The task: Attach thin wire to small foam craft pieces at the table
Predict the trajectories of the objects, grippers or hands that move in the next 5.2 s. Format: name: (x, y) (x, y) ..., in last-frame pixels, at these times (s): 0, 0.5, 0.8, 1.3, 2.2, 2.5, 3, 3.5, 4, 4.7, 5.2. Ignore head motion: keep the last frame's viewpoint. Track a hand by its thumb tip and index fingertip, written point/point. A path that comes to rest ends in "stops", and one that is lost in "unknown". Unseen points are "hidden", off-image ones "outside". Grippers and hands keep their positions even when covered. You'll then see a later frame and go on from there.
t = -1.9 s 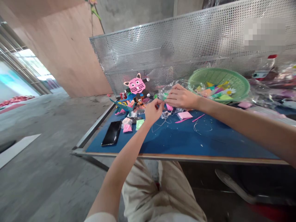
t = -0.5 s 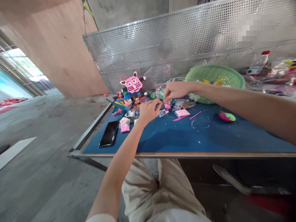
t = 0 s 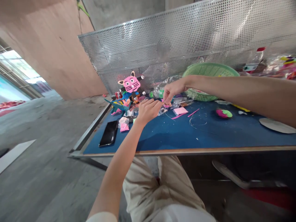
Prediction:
thin silver wire: (163, 104) (155, 97) (155, 97) (159, 100) (163, 100) (161, 103) (161, 105) (165, 97) (164, 88) (167, 96) (161, 97)
left hand: (161, 105)/(161, 106) (153, 96)/(154, 93) (149, 94)/(150, 92) (153, 95)/(155, 93) (156, 107)/(159, 98) (157, 109)/(161, 102) (157, 110)/(162, 105) (163, 104)/(164, 100) (165, 103)/(166, 96) (163, 104)/(166, 102) (163, 100)/(165, 101)
right hand: (164, 106)/(166, 101) (176, 69)/(174, 77) (164, 102)/(159, 101) (165, 102)/(165, 104) (165, 104)/(161, 102) (163, 107)/(161, 104) (163, 108)/(161, 107) (165, 102)/(162, 101) (170, 95)/(167, 95) (172, 95)/(169, 96) (168, 96)/(167, 100)

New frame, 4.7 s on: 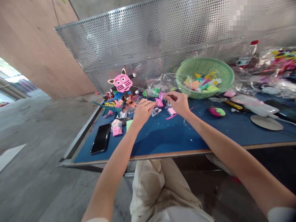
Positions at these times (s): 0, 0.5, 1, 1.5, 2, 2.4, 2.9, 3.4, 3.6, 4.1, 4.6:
thin silver wire: (160, 97) (154, 98) (157, 99) (156, 105) (157, 106) (157, 106) (154, 107) (155, 104) (156, 103) (155, 105) (158, 104)
left hand: (156, 105)/(159, 104) (156, 102)/(158, 103) (158, 107)/(155, 97) (160, 109)/(156, 105) (159, 108)/(155, 107) (157, 108)/(156, 105) (153, 102)/(153, 104) (152, 101)/(153, 102) (154, 103)/(155, 103) (154, 100)/(154, 102) (153, 105)/(159, 102)
right hand: (165, 96)/(162, 97) (161, 98)/(160, 102) (163, 99)/(160, 100) (158, 104)/(157, 105) (158, 105)/(158, 108) (159, 105)/(157, 107) (156, 109)/(155, 111) (157, 106)/(157, 107) (157, 105)/(157, 107) (157, 106)/(156, 108) (163, 102)/(160, 104)

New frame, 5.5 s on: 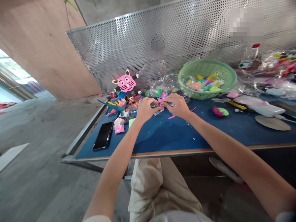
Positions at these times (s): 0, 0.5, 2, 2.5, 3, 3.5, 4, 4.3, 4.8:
thin silver wire: (161, 104) (162, 103) (157, 91) (158, 94) (158, 96) (161, 97) (161, 103) (160, 103) (158, 104)
left hand: (164, 106)/(159, 105) (163, 104)/(159, 102) (157, 100)/(156, 99) (162, 102)/(162, 101) (160, 103)/(163, 100) (163, 104)/(159, 96) (163, 103)/(160, 103) (162, 104)/(159, 106) (157, 102)/(156, 102)
right hand: (162, 102)/(160, 105) (162, 100)/(162, 103) (169, 90)/(171, 95) (167, 93)/(167, 98) (165, 94)/(165, 100) (164, 98)/(163, 100) (162, 100)/(161, 103) (161, 101)/(161, 105) (161, 104)/(160, 107)

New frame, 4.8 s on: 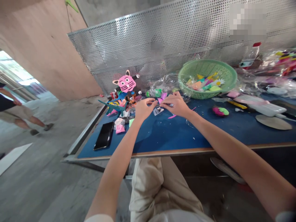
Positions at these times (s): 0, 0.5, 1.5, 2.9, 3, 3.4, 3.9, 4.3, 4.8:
right hand: (161, 104)/(160, 107) (159, 105)/(159, 109) (161, 102)/(161, 104) (160, 102)/(160, 105) (161, 101)/(160, 104) (162, 100)/(161, 103) (160, 100)/(161, 104) (164, 99)/(161, 100) (161, 107)/(158, 107)

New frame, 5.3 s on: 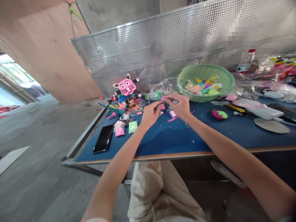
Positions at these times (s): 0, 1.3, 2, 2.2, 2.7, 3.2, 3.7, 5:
thin silver wire: (162, 100) (156, 94) (156, 98) (155, 96) (153, 100) (156, 102) (157, 104) (155, 107)
left hand: (163, 105)/(164, 104) (159, 104)/(162, 103) (159, 105)/(159, 106) (160, 104)/(157, 107) (161, 106)/(150, 94) (161, 108)/(155, 99) (159, 108)/(156, 105) (155, 108)/(159, 101)
right hand: (165, 99)/(162, 99) (163, 98)/(162, 100) (165, 100)/(165, 101) (165, 98)/(166, 101) (163, 102)/(165, 104) (164, 103)/(166, 105) (167, 102)/(169, 105) (164, 105)/(166, 108)

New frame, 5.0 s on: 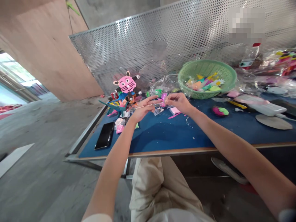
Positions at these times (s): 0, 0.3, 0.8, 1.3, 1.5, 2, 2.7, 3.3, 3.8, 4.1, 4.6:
thin silver wire: (155, 104) (154, 118) (152, 116) (153, 114) (154, 113) (162, 103) (160, 106) (159, 106) (159, 106) (158, 105) (159, 103)
left hand: (155, 105)/(159, 98) (157, 113)/(161, 112) (157, 108)/(158, 106) (156, 104)/(157, 103) (156, 102)/(156, 102) (160, 103)/(161, 102) (160, 106)/(160, 110) (162, 108)/(159, 109) (161, 109)/(158, 109) (158, 108)/(158, 108) (158, 103)/(159, 99)
right hand: (164, 102)/(166, 105) (163, 111)/(164, 111) (161, 111)/(162, 112) (159, 111)/(161, 113) (160, 110)/(161, 111) (162, 103)/(163, 105) (162, 106)/(160, 107) (161, 105)/(160, 107) (160, 106)/(161, 108) (160, 105)/(160, 106) (160, 104)/(159, 106)

